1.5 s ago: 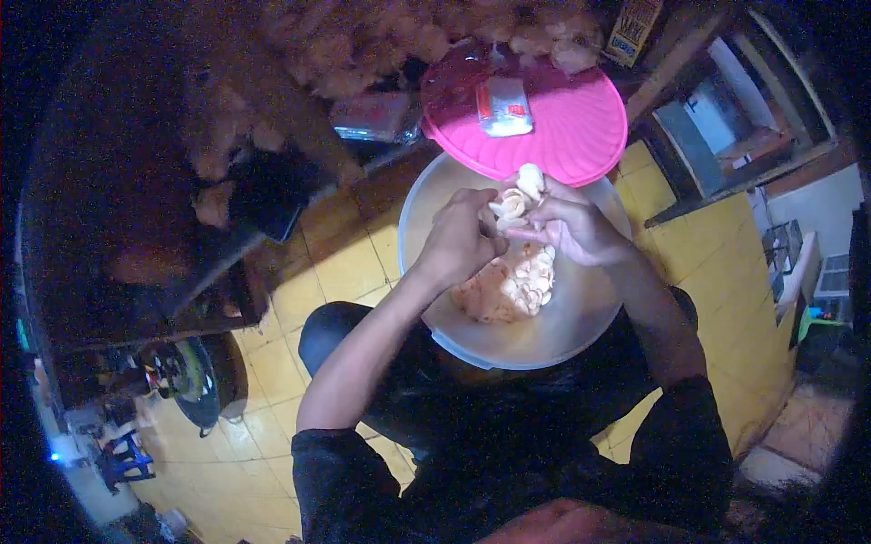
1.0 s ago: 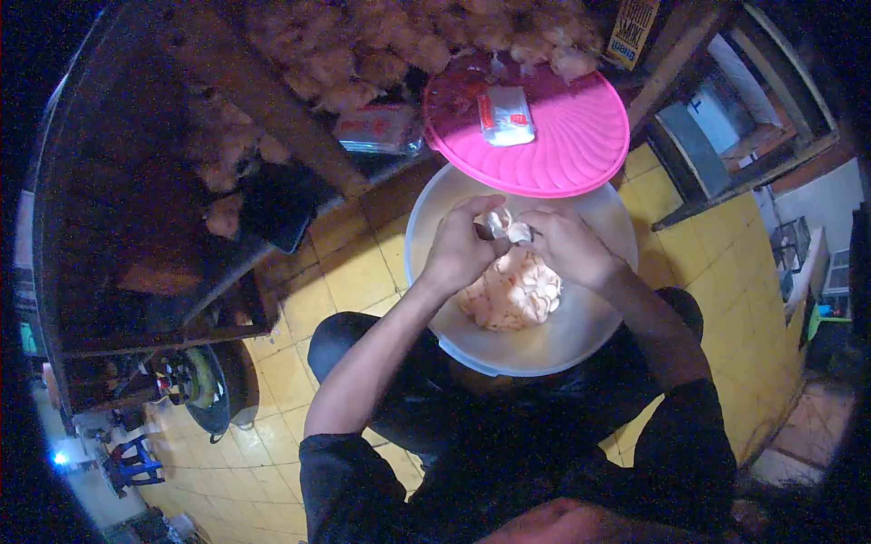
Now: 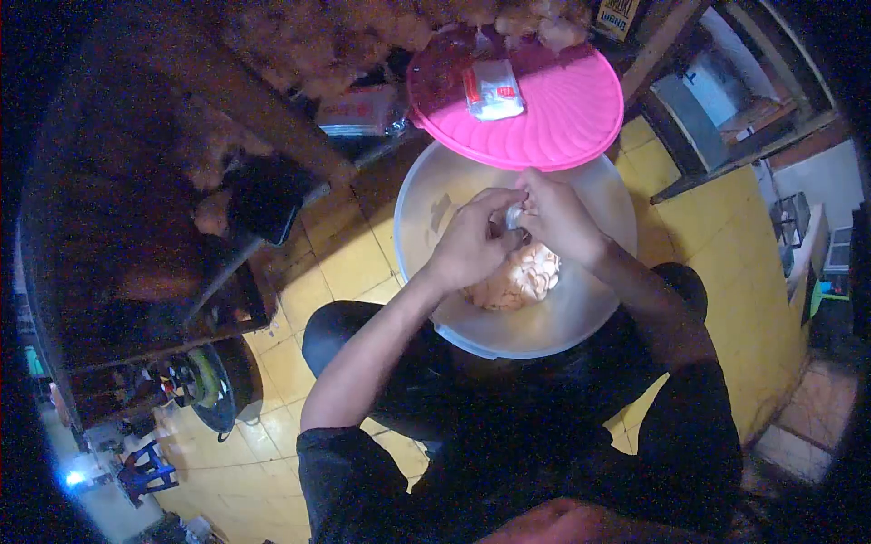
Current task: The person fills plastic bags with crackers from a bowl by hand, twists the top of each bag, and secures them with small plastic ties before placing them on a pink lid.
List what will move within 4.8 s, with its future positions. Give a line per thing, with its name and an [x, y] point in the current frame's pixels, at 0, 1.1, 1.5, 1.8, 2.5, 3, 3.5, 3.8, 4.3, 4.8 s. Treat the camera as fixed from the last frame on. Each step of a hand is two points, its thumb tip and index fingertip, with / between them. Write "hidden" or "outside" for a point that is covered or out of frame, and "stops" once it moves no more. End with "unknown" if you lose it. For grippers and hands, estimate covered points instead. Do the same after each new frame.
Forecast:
clear plastic bag: [512, 220] [445, 203] [473, 211] [500, 211] [492, 213] [503, 227] [506, 256] [510, 247] [515, 258] [533, 229]
handful of crackers: hidden hidden [510, 231] [518, 196] [522, 199] hidden hidden hidden hidden hidden
left hand: [519, 226]/[526, 196] [429, 189]/[445, 176] [461, 192]/[463, 181] [520, 199]/[516, 183] [485, 193]/[496, 187] [507, 194]/[504, 165] [521, 224]/[520, 233] [524, 205]/[529, 216] [531, 222]/[535, 227] [546, 216]/[520, 199]
right hand: [520, 210]/[521, 182] [524, 309]/[517, 302] [520, 253]/[499, 229] [521, 214]/[510, 180] [522, 209]/[526, 191] [517, 212]/[503, 191] [574, 125]/[561, 121] [541, 190]/[531, 166] [538, 197]/[502, 164] [579, 119]/[565, 139]

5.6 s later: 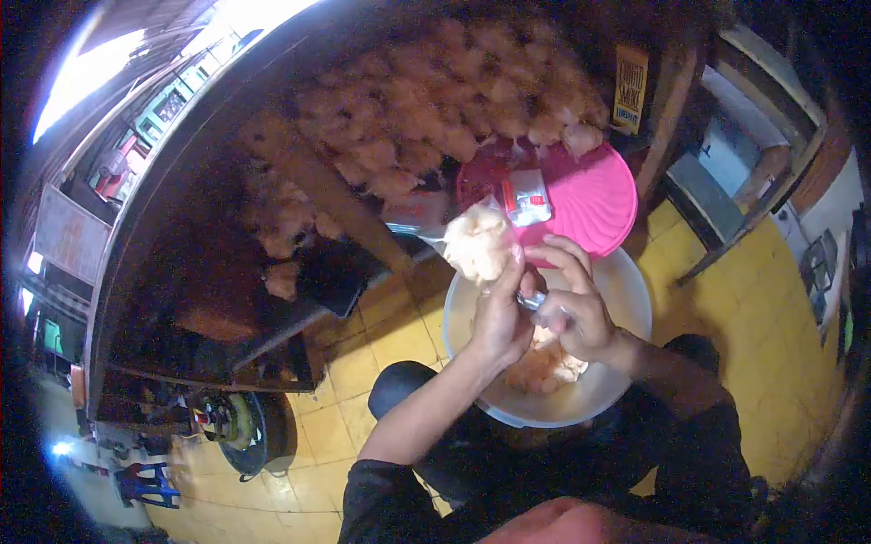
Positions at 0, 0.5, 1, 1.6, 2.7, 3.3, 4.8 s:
clear plastic bag: [480, 245] [481, 238] [551, 252] [564, 292] [554, 283] [545, 292] hidden
left hand: [505, 244]/[520, 282] [526, 254]/[531, 271] [534, 268]/[543, 280] [554, 281]/[548, 271] [560, 274]/[554, 262] [553, 284]/[542, 276] [474, 223]/[475, 200]
right hand: [539, 316]/[544, 307] [569, 243]/[561, 272] [566, 266]/[560, 255] [558, 255]/[554, 250] [569, 259]/[567, 243] [563, 286]/[564, 278] [574, 238]/[568, 222]

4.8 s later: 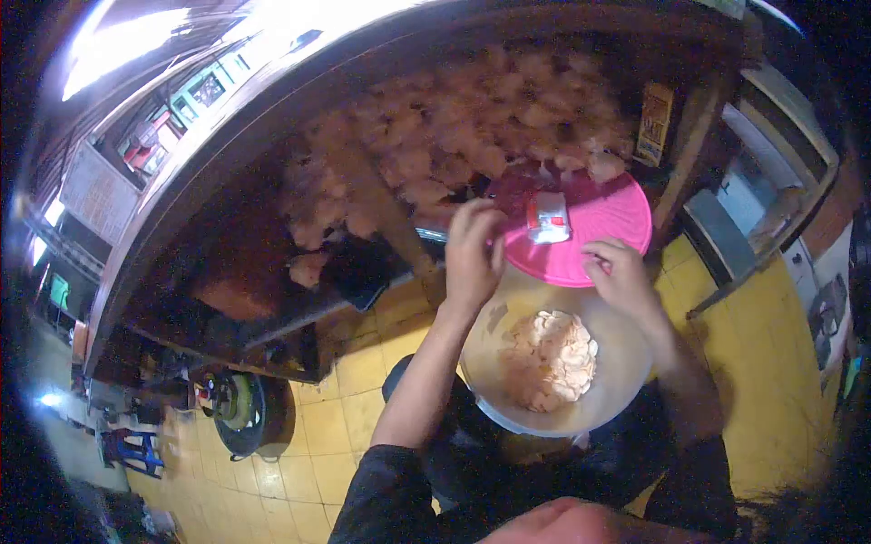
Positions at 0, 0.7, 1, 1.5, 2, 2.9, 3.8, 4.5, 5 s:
clear plastic bag: hidden hidden [550, 233] [591, 253] [567, 246] [537, 257] [521, 287] [495, 283] [496, 286]
left hand: [499, 233]/[502, 212] [542, 249]/[544, 243] [544, 239]/[539, 230] [538, 229]/[531, 215] [559, 273]/[561, 259] [532, 259]/[522, 246] [504, 276]/[501, 269] [479, 282]/[483, 274] [484, 287]/[492, 274]
right hand: [588, 257]/[584, 242] [564, 242]/[562, 238] [561, 238]/[559, 232] [614, 216]/[612, 204] [582, 220]/[571, 211] [545, 265]/[555, 264] [547, 287]/[556, 288] [536, 395]/[538, 389] [530, 399]/[530, 397]

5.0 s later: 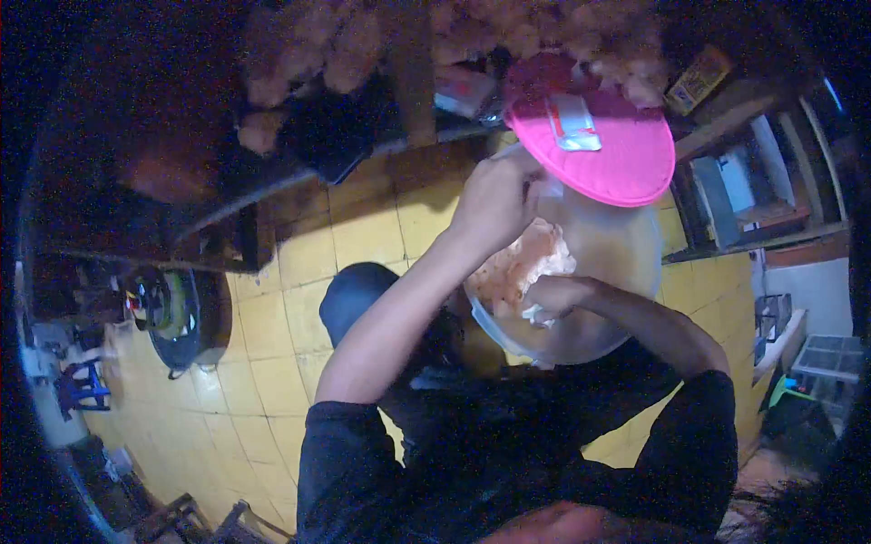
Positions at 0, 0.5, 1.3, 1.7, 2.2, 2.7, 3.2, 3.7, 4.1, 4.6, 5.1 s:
clear plastic bag: [547, 188] [577, 217] [574, 233] [573, 230] [557, 217] [568, 220] [545, 209] [555, 220] [558, 226] [554, 193] [553, 203]
handful of crackers: [539, 313] [591, 227] [573, 229] [580, 225] [572, 217] [578, 214] [553, 208] hidden hidden hidden hidden
left hand: [533, 185]/[542, 171] [571, 225]/[581, 189] [586, 253]/[596, 203] [577, 240]/[585, 198] [559, 208]/[563, 192] [564, 185]/[567, 186] [556, 198]/[553, 177] [563, 213]/[567, 195] [545, 214]/[551, 209] [542, 184]/[544, 171] [535, 183]/[547, 170]
right hand: [528, 316]/[524, 311] [604, 211]/[590, 202] [583, 238]/[575, 195] [592, 236]/[578, 187] [583, 224]/[593, 178] [620, 198]/[610, 174] [617, 211]/[615, 168] [563, 226]/[564, 202] [559, 225]/[567, 202] [541, 294]/[539, 284] [518, 311]/[514, 292]

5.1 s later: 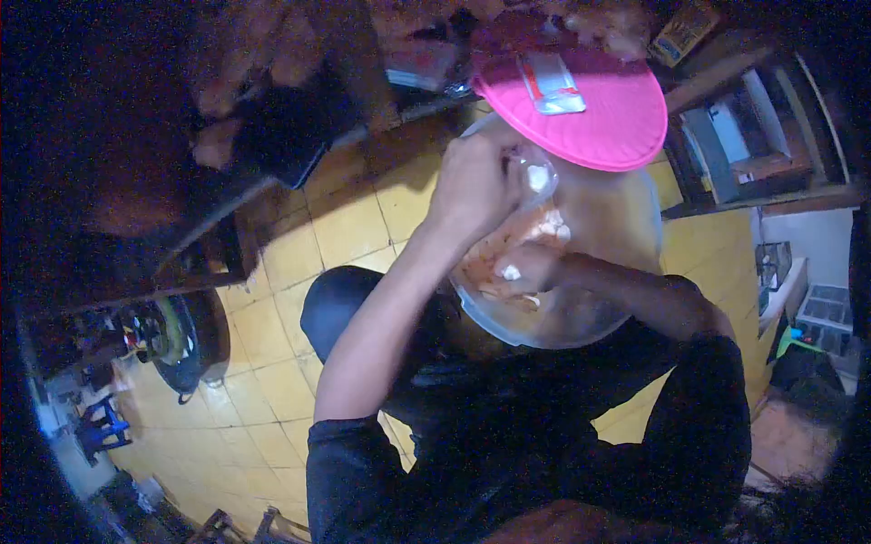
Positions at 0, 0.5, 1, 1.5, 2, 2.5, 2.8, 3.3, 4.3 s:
clear plastic bag: [535, 178] [572, 197] [537, 243] [532, 215] [550, 214] [557, 204] [549, 206] [528, 185] [543, 183]
handful of crackers: [512, 273] [600, 175] [580, 186] [566, 200] [565, 200] [565, 196] hidden hidden hidden
left hand: [512, 158]/[524, 141] [573, 198]/[576, 160] [553, 169]/[555, 174] [535, 191]/[540, 186] [545, 194]/[549, 190] [557, 187]/[560, 177] [551, 195]/[555, 184] [497, 160]/[505, 152] [525, 174]/[529, 147]
right hand: [511, 292]/[505, 272] [605, 169]/[585, 156] [574, 198]/[573, 165] [564, 213]/[558, 189] [563, 207]/[560, 182] [569, 204]/[561, 179] [562, 202]/[573, 195] [530, 225]/[533, 211] [595, 192]/[576, 175]

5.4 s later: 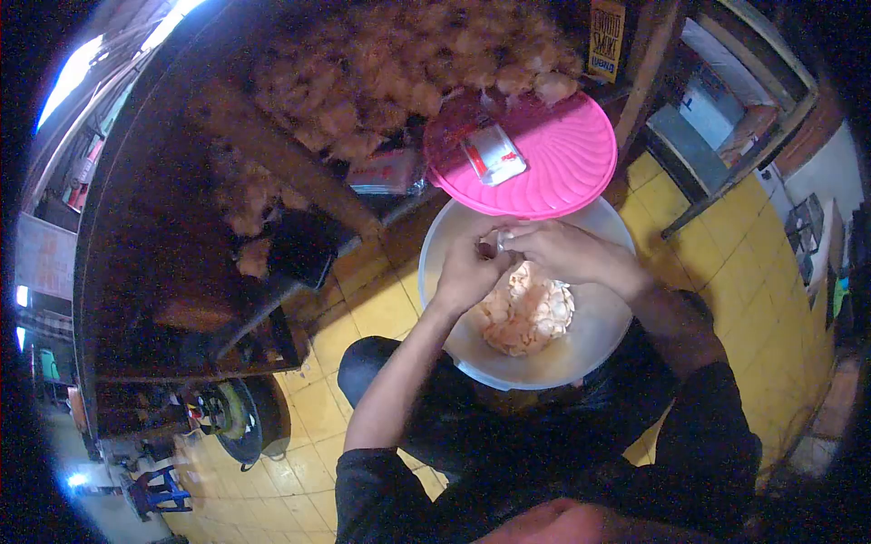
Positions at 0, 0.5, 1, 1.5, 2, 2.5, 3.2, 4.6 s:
clear plastic bag: [504, 258] [507, 262] [525, 288] [517, 292] [537, 271] [448, 210] [486, 177] [545, 258]
left hand: [510, 247]/[512, 218] [483, 234]/[491, 217] [544, 256]/[547, 244] [535, 262]/[538, 253] [526, 236]/[559, 267] [474, 197]/[497, 198] [497, 203]/[516, 230] [527, 230]/[519, 213]
right hand: [518, 249]/[506, 242] [514, 237]/[507, 220] [518, 218]/[506, 219] [511, 226]/[488, 208] [523, 209]/[523, 214] [495, 276]/[514, 258] [540, 212]/[530, 199] [541, 217]/[537, 213]

